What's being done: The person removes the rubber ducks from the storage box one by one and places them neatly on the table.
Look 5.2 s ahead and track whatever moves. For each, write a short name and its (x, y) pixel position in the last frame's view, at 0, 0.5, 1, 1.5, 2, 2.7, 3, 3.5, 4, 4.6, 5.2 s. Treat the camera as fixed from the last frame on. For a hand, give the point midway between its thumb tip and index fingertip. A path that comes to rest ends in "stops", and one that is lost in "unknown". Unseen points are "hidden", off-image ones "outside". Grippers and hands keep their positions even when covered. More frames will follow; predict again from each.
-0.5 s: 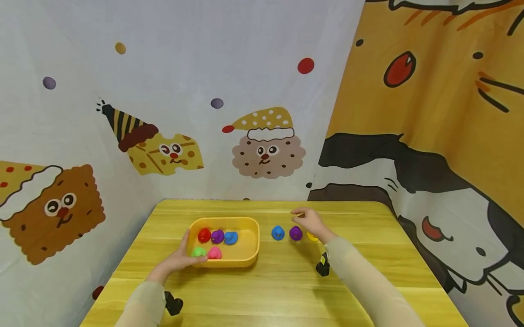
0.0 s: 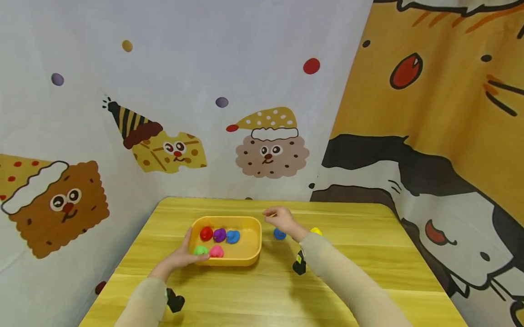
blue rubber duck: (232, 237) (232, 237) (232, 237) (233, 236) (232, 236) (231, 235) (231, 236) (232, 236) (234, 233) (236, 231) (238, 228)
right hand: (265, 217) (241, 221) (233, 231) (231, 233) (229, 234) (229, 233) (229, 233) (230, 233) (231, 231) (233, 230) (237, 226)

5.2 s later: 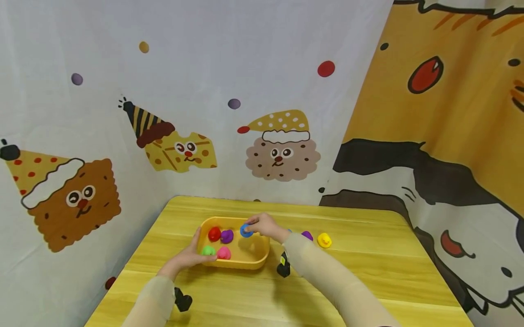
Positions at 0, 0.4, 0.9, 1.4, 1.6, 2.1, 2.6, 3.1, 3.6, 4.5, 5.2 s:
blue rubber duck: (246, 230) (251, 229) (264, 225) (275, 222) (280, 221) (296, 221) (309, 224) (322, 225) (334, 228) (343, 242) (343, 243)
right hand: (245, 229) (249, 227) (263, 222) (274, 220) (280, 219) (296, 219) (310, 221) (323, 223) (334, 225) (344, 240) (345, 242)

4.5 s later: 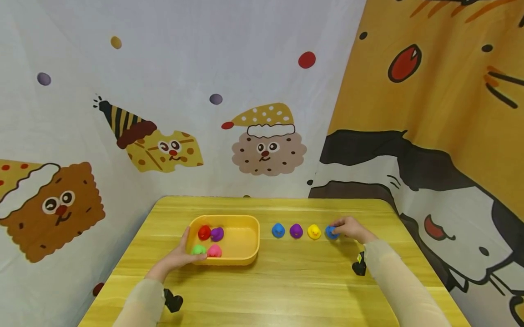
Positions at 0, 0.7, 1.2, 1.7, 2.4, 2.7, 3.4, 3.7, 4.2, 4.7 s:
right hand: (333, 230) (334, 232) (326, 218) (293, 214) (241, 220) (228, 229) (216, 242) (213, 247) (210, 252) (210, 253)

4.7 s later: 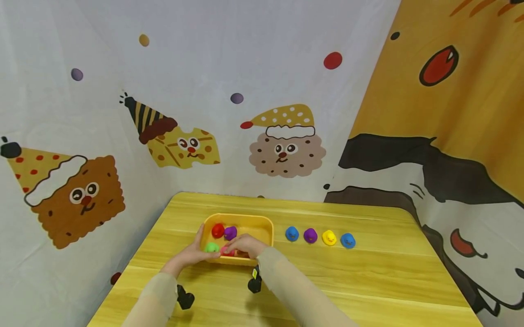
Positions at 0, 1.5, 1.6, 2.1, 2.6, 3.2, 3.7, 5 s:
pink rubber duck: (228, 251) (230, 250) (231, 250) (235, 242) (240, 240) (245, 237) (254, 233) (277, 230)
right hand: (224, 252) (228, 250) (229, 249) (235, 240) (238, 238) (244, 236) (253, 232) (278, 228)

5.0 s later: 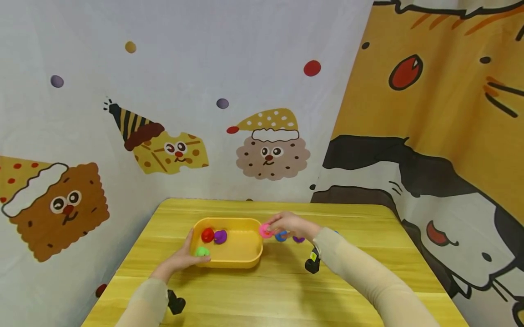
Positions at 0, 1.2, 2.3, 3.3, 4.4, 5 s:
pink rubber duck: (266, 231) (280, 246) (280, 256) stops
right hand: (267, 228) (280, 245) (281, 254) (282, 252) (251, 228) (231, 229)

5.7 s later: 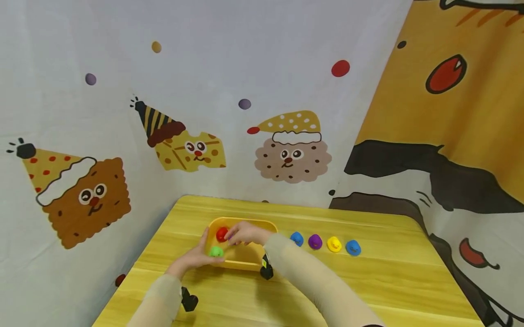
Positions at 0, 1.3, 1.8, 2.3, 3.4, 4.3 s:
green rubber duck: (215, 253) (215, 253) (216, 253) (216, 253) (223, 245) (236, 241)
right hand: (226, 244) (217, 255) (217, 255) (217, 257) (223, 247) (237, 242)

